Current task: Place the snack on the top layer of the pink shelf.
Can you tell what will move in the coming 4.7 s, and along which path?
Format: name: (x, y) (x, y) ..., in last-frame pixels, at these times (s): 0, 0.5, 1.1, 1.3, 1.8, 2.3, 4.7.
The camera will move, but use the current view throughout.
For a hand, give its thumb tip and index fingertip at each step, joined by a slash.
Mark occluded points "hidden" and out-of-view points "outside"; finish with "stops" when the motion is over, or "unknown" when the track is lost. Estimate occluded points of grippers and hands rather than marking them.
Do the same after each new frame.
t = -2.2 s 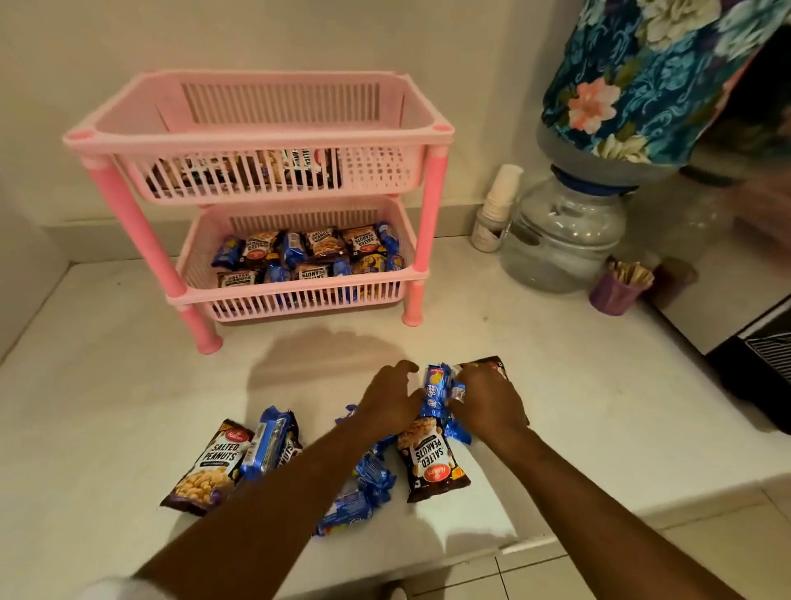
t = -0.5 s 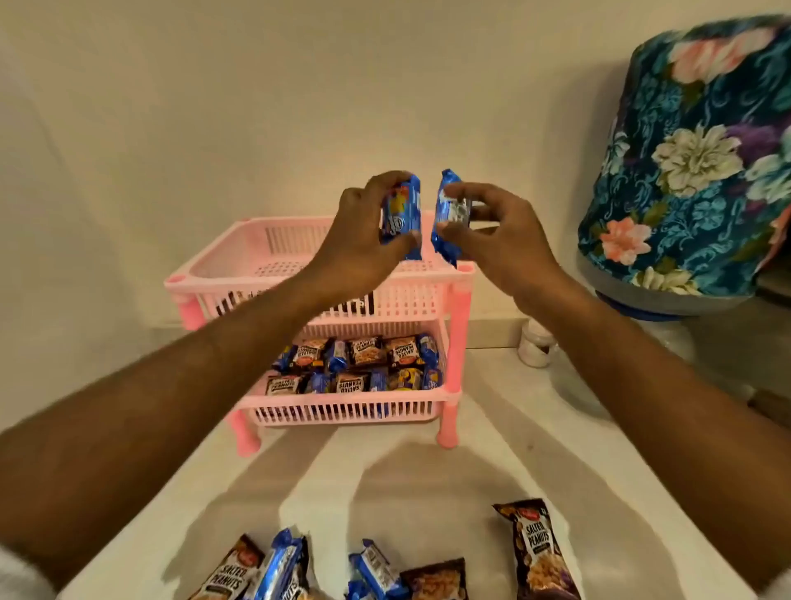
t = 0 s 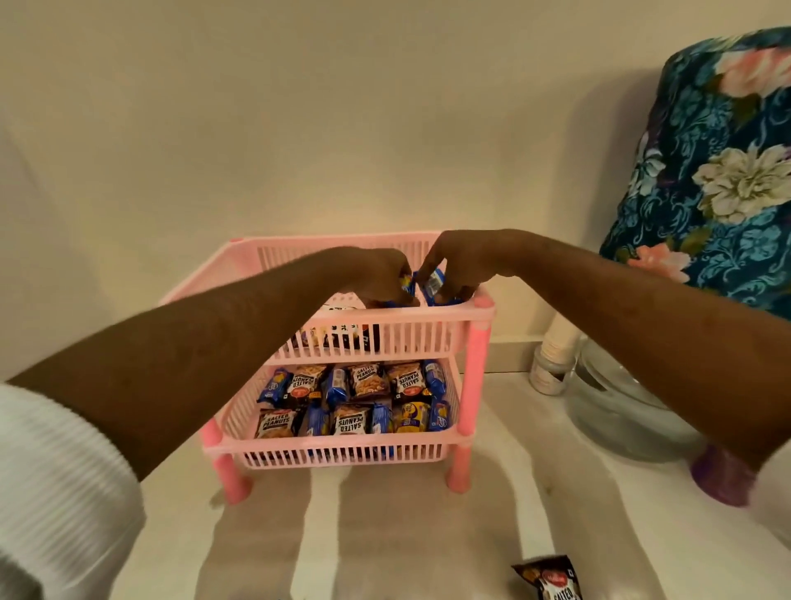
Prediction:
blue biscuit packet: (403, 289) (404, 334) (399, 329) stops
blue biscuit packet: (434, 287) (435, 331) stops
salted peanuts packet: outside outside outside outside outside outside (352, 287)
salted peanuts packet: (554, 583) (554, 583) (554, 583) (554, 583) (554, 583) outside (415, 278)
left hand: (418, 301)/(409, 281) (410, 307)/(403, 301) (412, 307)/(404, 292) (416, 287)/(408, 277) (449, 456)/(456, 455) outside (334, 284)/(362, 251)
right hand: (444, 300)/(419, 285) (439, 316)/(416, 310) (440, 305)/(421, 293) (433, 293)/(424, 273) (502, 399)/(507, 397) outside/(574, 592) (416, 269)/(409, 259)

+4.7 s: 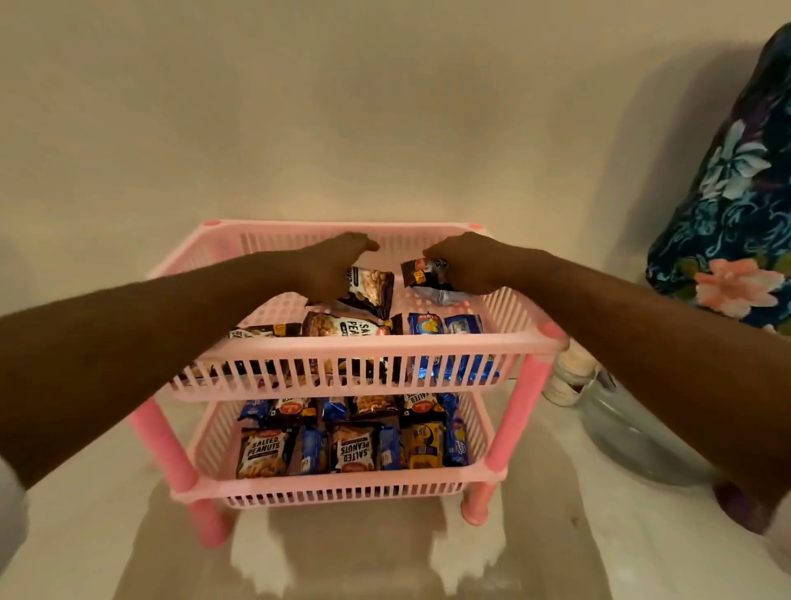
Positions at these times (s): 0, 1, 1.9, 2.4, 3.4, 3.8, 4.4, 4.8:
salted peanuts packet: (362, 292) (360, 287) (347, 285) stops
salted peanuts packet: outside outside outside outside outside (69, 528) (191, 264) (243, 291)
blue biscuit packet: outside outside outside outside outside (246, 429) (275, 243) (283, 285)
left hand: (340, 288)/(375, 246) (349, 282)/(361, 244) outside outside outside/(169, 589) (156, 528)/(166, 383) (200, 289)/(208, 234) (232, 303)/(260, 258)
right hand: (443, 273)/(430, 259) (445, 285)/(414, 263) (374, 596)/(372, 589) outside outside/(251, 578) (200, 516)/(253, 373) (261, 280)/(286, 221) (281, 303)/(285, 258)

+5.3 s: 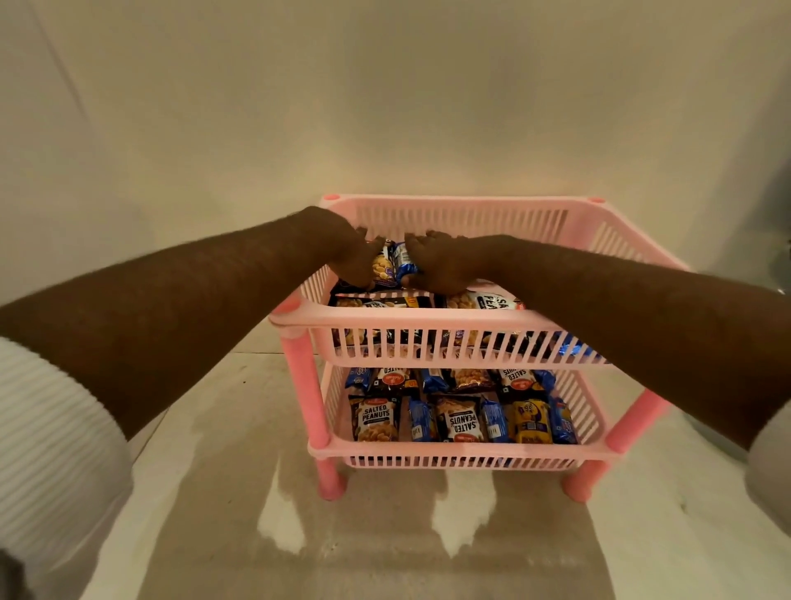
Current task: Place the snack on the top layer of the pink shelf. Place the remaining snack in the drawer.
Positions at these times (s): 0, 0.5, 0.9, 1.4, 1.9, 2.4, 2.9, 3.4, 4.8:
left hand: (368, 280)/(382, 231) (380, 257)/(386, 224) (436, 342)/(448, 299) (517, 563)/(532, 520) outside outside outside outside outside
right hand: (398, 280)/(407, 235) (449, 231)/(459, 209) (537, 298)/(528, 259) (621, 560)/(608, 518) outside outside outside outside outside

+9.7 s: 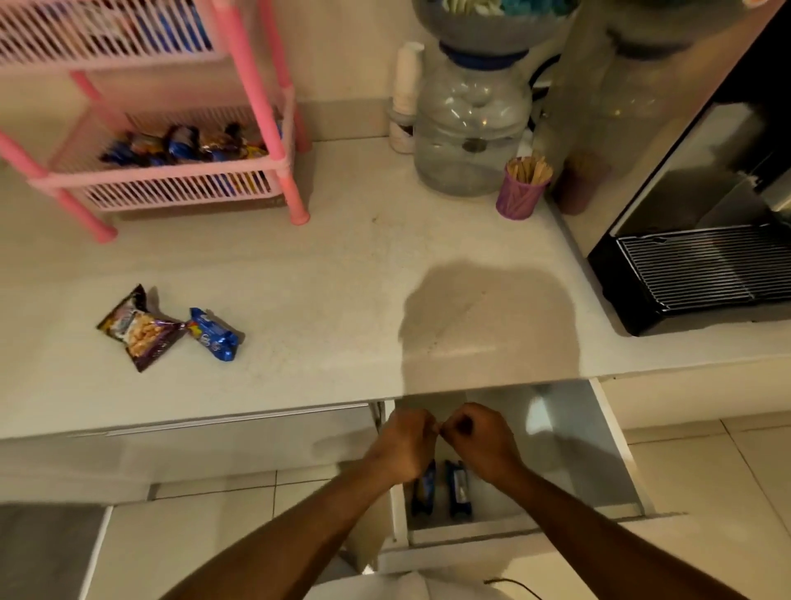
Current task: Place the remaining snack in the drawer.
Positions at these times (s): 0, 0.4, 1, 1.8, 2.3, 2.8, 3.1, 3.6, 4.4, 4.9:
salted peanuts packet: (141, 328) (141, 328) (153, 320) (238, 308) (474, 392) (500, 463) (503, 468) (495, 465) (492, 475) (489, 476)
blue biscuit packet: (213, 334) (213, 334) (205, 331) (268, 313) (486, 366) (528, 457) (526, 468) (528, 473) stops
left hand: (428, 426)/(426, 446) (301, 348)/(312, 346) (148, 340)/(116, 305) (229, 319)/(214, 306) (483, 411)/(461, 378) (508, 484)/(492, 441) (507, 484)/(494, 449) (492, 491)/(497, 465) (473, 498)/(491, 471) (472, 494)/(483, 470)
right hand: (438, 427)/(450, 435) (321, 349)/(328, 351) (186, 336)/(216, 312) (261, 308)/(270, 303) (489, 372)/(485, 361) (516, 448)/(524, 452) (515, 461)/(525, 467) (527, 474)/(534, 466) (533, 475)/(537, 468) (529, 461)/(530, 468)

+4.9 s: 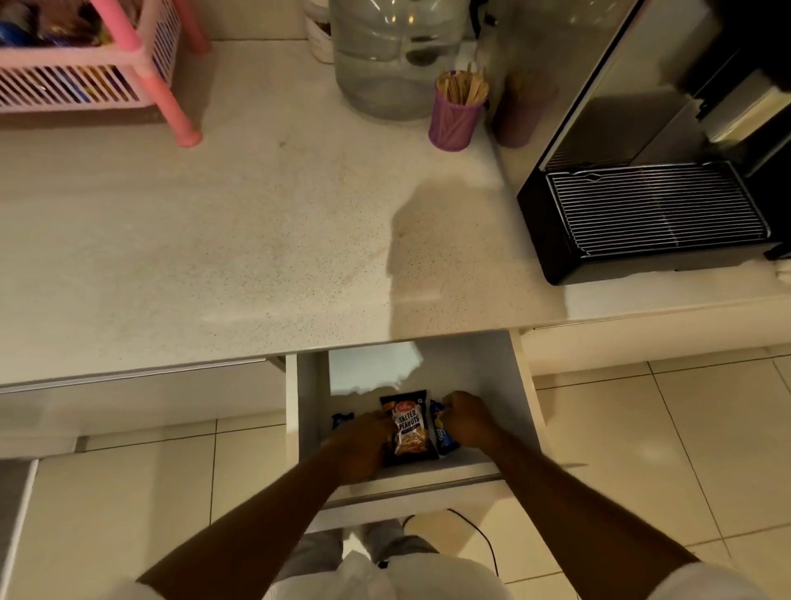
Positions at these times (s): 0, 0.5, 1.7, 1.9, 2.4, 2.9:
blue biscuit packet: (442, 427) (428, 452) (428, 452) hidden hidden hidden
white drawer: (418, 429) (415, 452) (408, 401) (411, 383) (412, 364) (413, 362)
left hand: (381, 449)/(396, 424) (339, 544)/(338, 498) (325, 428)/(287, 343) (320, 399)/(298, 341) (297, 360)/(294, 341) (298, 362)/(294, 345)
right hand: (445, 414)/(445, 421) (412, 499)/(419, 486) (394, 416)/(417, 356) (391, 387)/(409, 325) (411, 348)/(414, 329) (412, 346)/(417, 330)

